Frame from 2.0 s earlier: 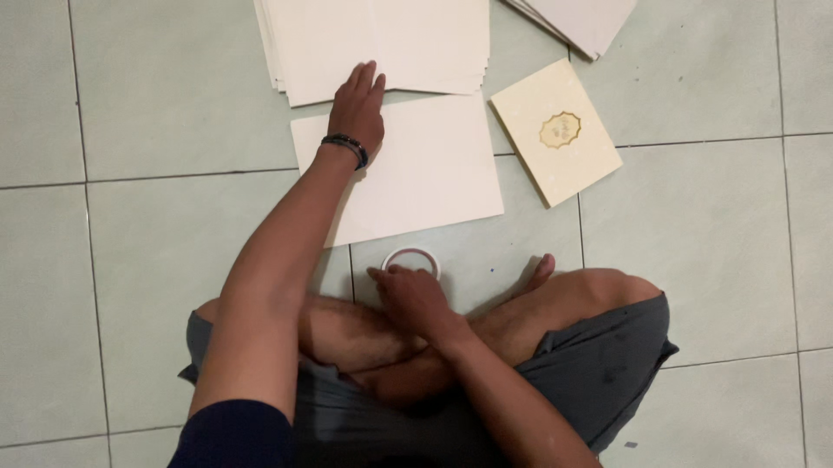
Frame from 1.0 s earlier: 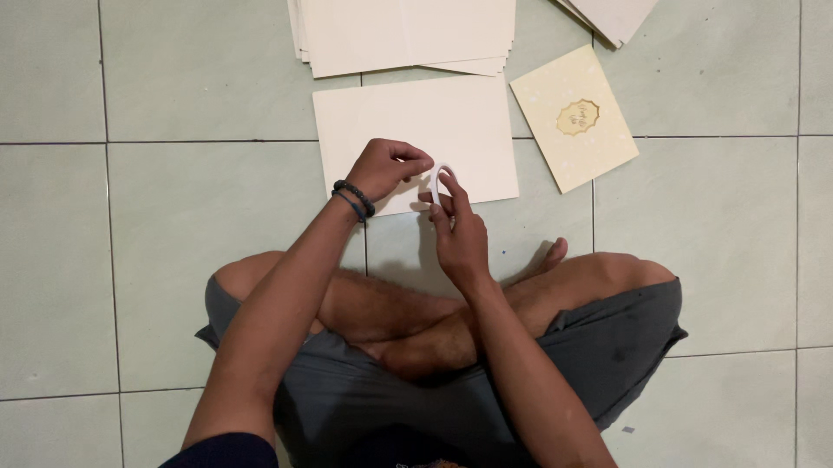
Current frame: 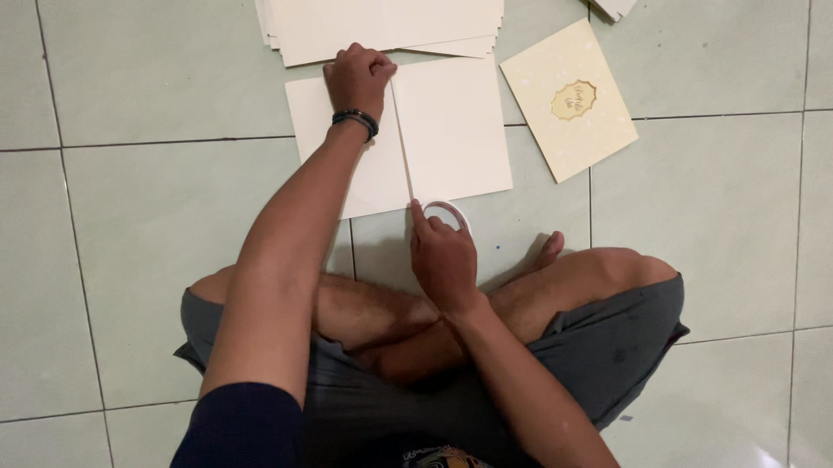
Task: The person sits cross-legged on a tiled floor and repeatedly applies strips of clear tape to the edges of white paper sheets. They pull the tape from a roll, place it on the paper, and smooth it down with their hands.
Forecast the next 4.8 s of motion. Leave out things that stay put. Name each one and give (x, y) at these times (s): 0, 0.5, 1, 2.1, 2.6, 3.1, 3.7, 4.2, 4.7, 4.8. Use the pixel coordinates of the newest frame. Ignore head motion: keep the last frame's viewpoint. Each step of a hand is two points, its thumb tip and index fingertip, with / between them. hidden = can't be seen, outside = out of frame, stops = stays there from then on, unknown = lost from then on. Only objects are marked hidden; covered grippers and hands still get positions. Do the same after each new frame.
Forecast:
white tape roll: (442, 225) (442, 229) (443, 231) (443, 229) (442, 234) (438, 243) (421, 255) (414, 251) stops
white paper sheet: (400, 138) (400, 138) (400, 138) (400, 138) (400, 138) (400, 138) (400, 138) (415, 130) outside outside
left hand: (389, 68)/(390, 77) (388, 70)/(388, 77) (389, 73)/(390, 71) (406, 144)/(396, 111) (413, 193)/(402, 131) (415, 205)/(401, 131) (417, 214)/(409, 149) (404, 130)/(407, 129) outside (388, 14)/outside
right hand: (423, 230)/(415, 203) (419, 235)/(414, 206) (418, 238)/(412, 209) (422, 237)/(414, 207) (423, 253)/(411, 224) (419, 251)/(410, 229) (393, 269)/(384, 253) (386, 267)/(379, 259) (386, 268)/(376, 256) (388, 267)/(376, 252)

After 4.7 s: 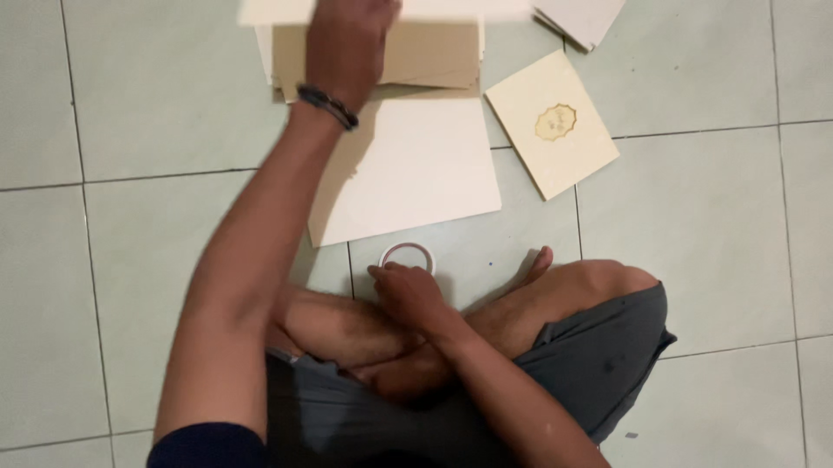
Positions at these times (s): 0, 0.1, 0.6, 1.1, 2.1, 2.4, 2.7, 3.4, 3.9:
white tape roll: (407, 266) (407, 265) (394, 224) (409, 208) (434, 245) stops
white paper sheet: (404, 9) (394, 13) (353, 68) stops
left hand: (369, 24)/(387, 22) (373, 54)/(399, 35) (397, 150)/(399, 140) (404, 186)/(408, 180) (373, 103)/(377, 105) (378, 104)/(381, 107) (378, 104)/(381, 107) (386, 130)/(375, 123) (397, 172)/(379, 109)
right hand: (381, 285)/(372, 274) (382, 285)/(372, 271) (400, 243)/(402, 204) (409, 226)/(409, 196) (416, 250)/(405, 227) (419, 255)/(409, 228) (421, 258)/(409, 228) stops

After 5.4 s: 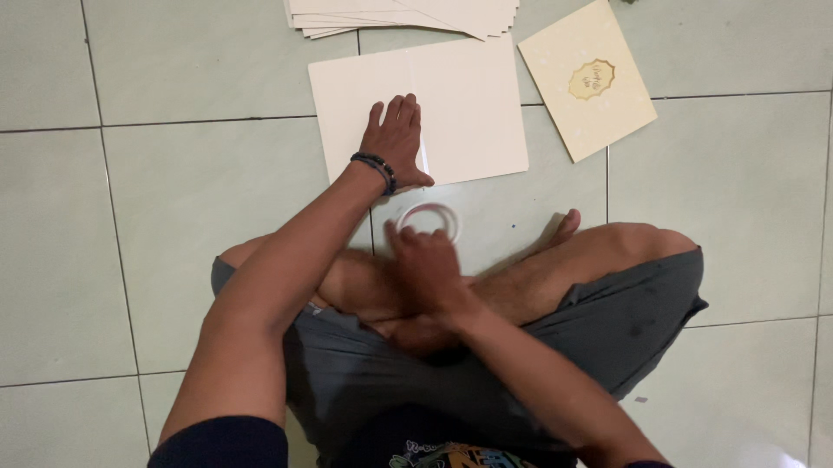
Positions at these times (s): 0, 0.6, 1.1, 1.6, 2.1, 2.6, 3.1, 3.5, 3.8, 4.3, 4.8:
white tape roll: (428, 226) (435, 228) (428, 224) (424, 224) (425, 220) (435, 186) (459, 191) (449, 204) (471, 209) (464, 214) (465, 215)
white paper sheet: (422, 116) (422, 116) (434, 138) (424, 69) outside stops
left hand: (432, 185)/(416, 110) (421, 194)/(423, 149) (406, 63)/(405, 66) unknown
right hand: (397, 252)/(391, 226) (409, 247)/(403, 240) (401, 245)/(395, 239) (404, 246)/(389, 236) (397, 247)/(389, 217) (443, 209)/(442, 182) (454, 212)/(454, 185) (453, 207)/(448, 178) (445, 217)/(441, 192) (445, 219)/(438, 192) (445, 225)/(438, 193)

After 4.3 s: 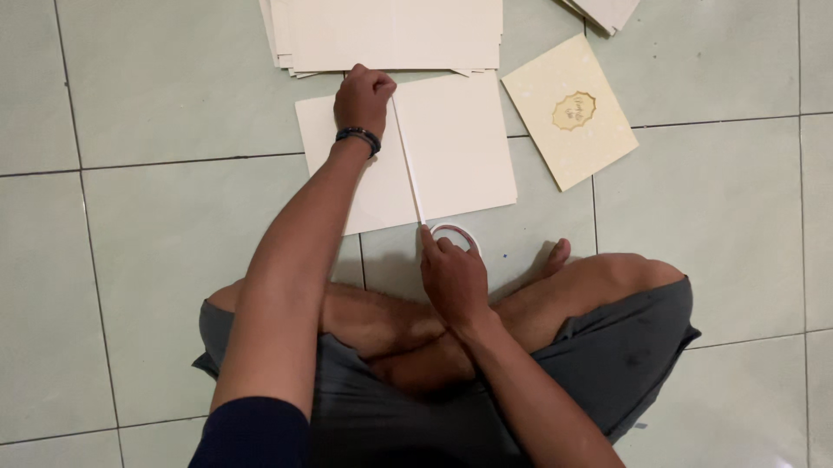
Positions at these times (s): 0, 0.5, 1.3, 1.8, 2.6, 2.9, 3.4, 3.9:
white tape roll: (452, 247) (453, 247) (452, 247) (453, 245) (449, 243) (450, 243) (444, 248) (424, 255)
left hand: (382, 88)/(391, 96) (387, 90)/(393, 95) (407, 133)/(394, 95) (410, 158)/(393, 91) (417, 200)/(400, 139) (418, 211)/(399, 141) (417, 211)/(398, 136) (412, 222)/(404, 162)
right hand: (433, 253)/(424, 226) (433, 257)/(424, 226) (431, 257)/(423, 230) (435, 258)/(423, 227) (425, 252)/(419, 227) (425, 250)/(418, 226) (428, 251)/(413, 234) (400, 283)/(390, 262)

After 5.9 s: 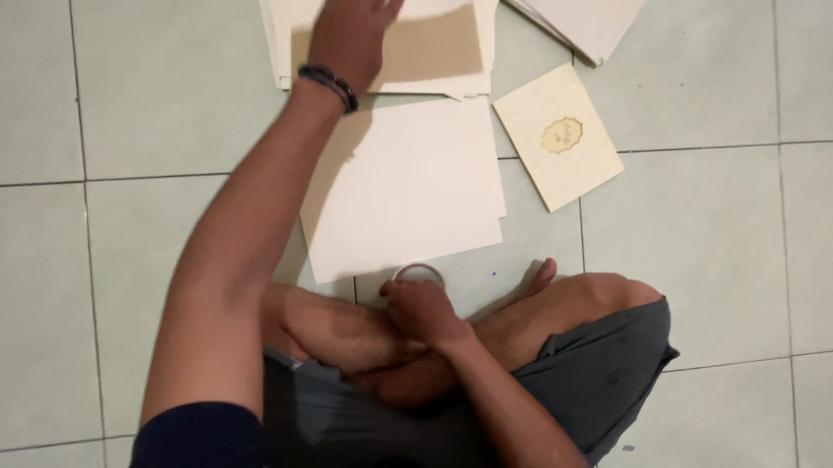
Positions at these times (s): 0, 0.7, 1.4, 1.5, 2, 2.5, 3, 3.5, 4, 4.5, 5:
white tape roll: (418, 285) (418, 268) (502, 191) (507, 189) (496, 203) (475, 236) (431, 272) (440, 293) (439, 262) (446, 256) (454, 257)
right hand: (398, 300)/(387, 294) (394, 281)/(388, 259) (506, 190)/(505, 160) (521, 188)/(529, 159) (515, 190)/(506, 183) (473, 239)/(479, 208) (426, 290)/(420, 258) (439, 294)/(438, 266) (437, 285)/(439, 276) (432, 269)/(439, 245) (445, 266)/(455, 237)

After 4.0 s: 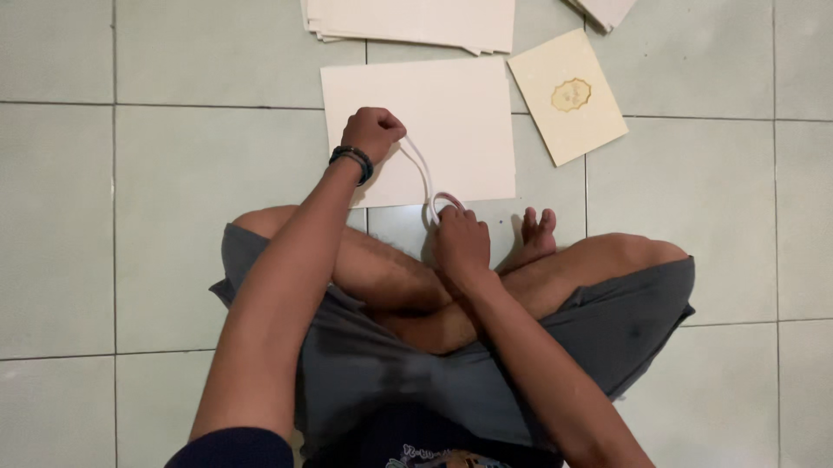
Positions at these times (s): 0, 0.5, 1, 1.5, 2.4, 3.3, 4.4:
white tape roll: (446, 212) (455, 198) (463, 198) (457, 215) stops
left hand: (400, 135)/(402, 131) (408, 121)/(410, 119) (404, 98)/(411, 103) (404, 82)/(411, 90) (403, 85)/(410, 89) (400, 92)/(408, 96) (424, 149)/(409, 102)
right hand: (443, 234)/(446, 226) (442, 209)/(449, 189) (455, 204)/(464, 181) (437, 221)/(429, 195) stops

